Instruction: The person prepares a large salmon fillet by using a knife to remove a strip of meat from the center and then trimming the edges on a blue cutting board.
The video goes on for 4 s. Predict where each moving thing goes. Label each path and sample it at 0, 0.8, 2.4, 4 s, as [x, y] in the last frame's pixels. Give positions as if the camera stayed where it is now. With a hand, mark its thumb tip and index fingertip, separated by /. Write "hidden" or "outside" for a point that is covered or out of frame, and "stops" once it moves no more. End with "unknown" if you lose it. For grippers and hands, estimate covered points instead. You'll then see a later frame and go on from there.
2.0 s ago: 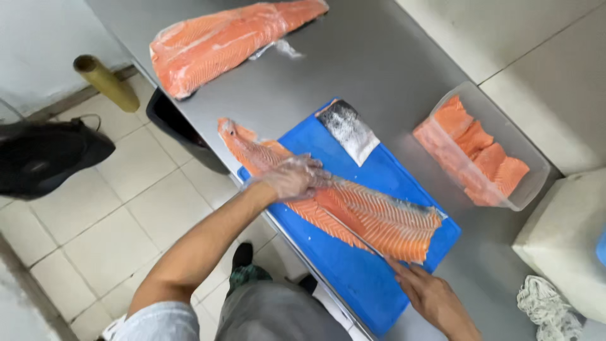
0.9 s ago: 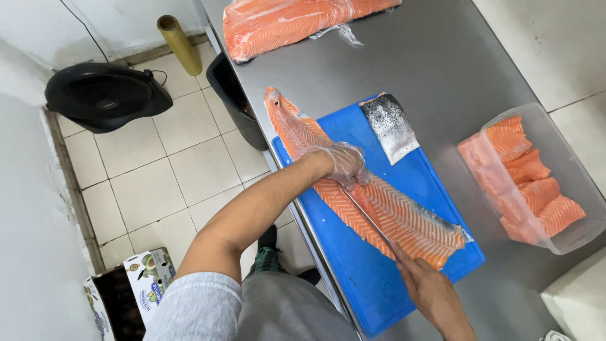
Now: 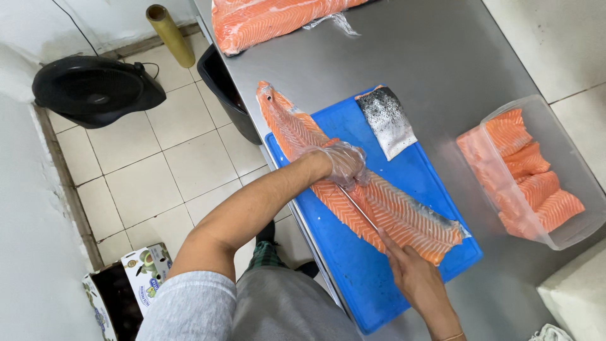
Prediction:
long knife with black handle: [373, 225] [386, 244] [423, 276] [377, 255]
left hand: [352, 197]/[368, 194] [360, 203]/[374, 208] [306, 153]/[305, 152] [243, 155]/[240, 159]
right hand: [390, 261]/[382, 233] [408, 285]/[401, 258] [427, 328]/[437, 304] [360, 297]/[373, 284]

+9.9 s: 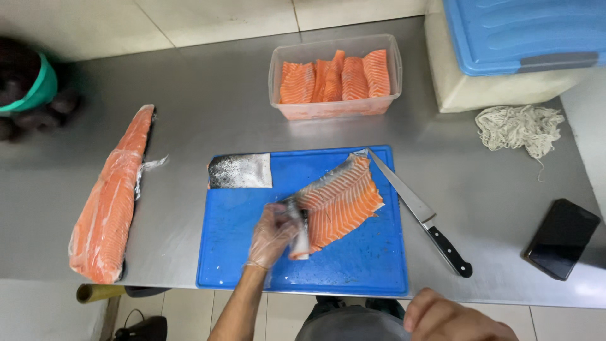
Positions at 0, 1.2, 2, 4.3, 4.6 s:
long knife with black handle: [422, 215] [422, 215] [422, 215] hidden [320, 305]
thin salmon fillet with skin: [331, 206] [294, 208] [321, 200] [287, 166] [287, 166]
large thick salmon fillet: [112, 199] [112, 199] [112, 199] [124, 198] [121, 171]
clear plastic wrap: [116, 194] [116, 194] [116, 194] [135, 188] [123, 167]
left hand: [296, 229]/[286, 219] [282, 217]/[269, 214] [316, 216]/[318, 198] [141, 109]/[139, 118] [142, 127]/[140, 131]

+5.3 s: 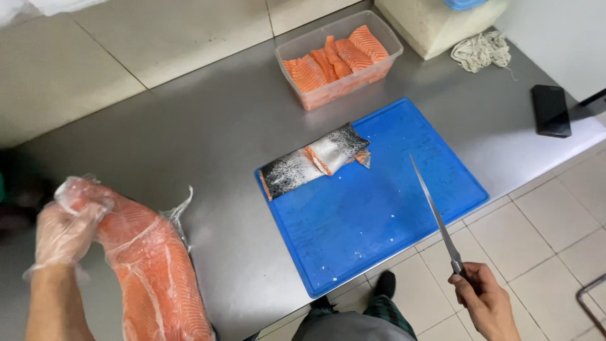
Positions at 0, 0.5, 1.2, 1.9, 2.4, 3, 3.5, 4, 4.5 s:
long knife with black handle: [445, 235] [468, 219] [514, 221] [497, 226] [488, 227] [484, 218] [486, 224] [477, 223] [470, 224]
large thick salmon fillet: [147, 270] [261, 282] [370, 193] stops
clear plastic wrap: [147, 256] [320, 300] [377, 195] [387, 190] [402, 165] [389, 166] [386, 165] [382, 167] [375, 169]
left hand: [105, 205]/[103, 209] [175, 230]/[161, 227] [276, 261]/[266, 282] [365, 205]/[367, 198] [359, 185]/[345, 184] [350, 221]/[347, 215] [344, 215]/[348, 215] [343, 220]/[349, 213] [351, 251]/[346, 249]
right hand: [459, 282]/[458, 279] [480, 267]/[478, 262] [520, 268]/[518, 263] [502, 282]/[501, 277] [492, 279]/[491, 273] [482, 271]/[481, 267] [483, 276]/[483, 272] [479, 275]/[479, 270] [477, 276]/[478, 273]

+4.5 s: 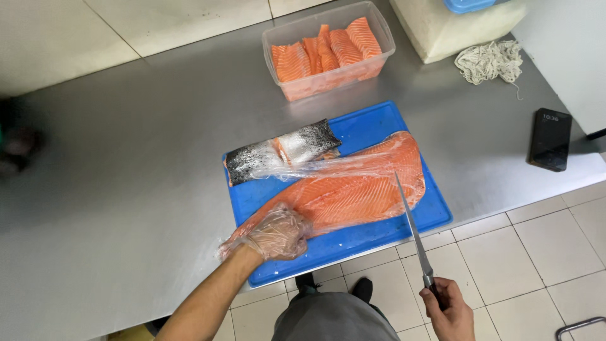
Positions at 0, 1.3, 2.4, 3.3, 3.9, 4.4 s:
long knife with black handle: [419, 244] [400, 236] [411, 198] [425, 141] [426, 150] [426, 150]
large thick salmon fillet: [336, 196] [339, 197] [332, 196] [335, 197] [352, 191] [349, 194]
clear plastic wrap: [327, 172] [326, 172] [323, 172] [327, 171] [319, 173] [315, 176]
left hand: [304, 248]/[300, 244] [239, 237]/[246, 236] [233, 236]/[236, 239] [229, 229]/[244, 232] [264, 223]/[284, 216] [257, 222]/[279, 210]
right hand: [426, 297]/[429, 294] [421, 285]/[424, 278] [433, 247]/[442, 238] [443, 176]/[447, 163] [310, 249]/[328, 258] [314, 248]/[317, 258]

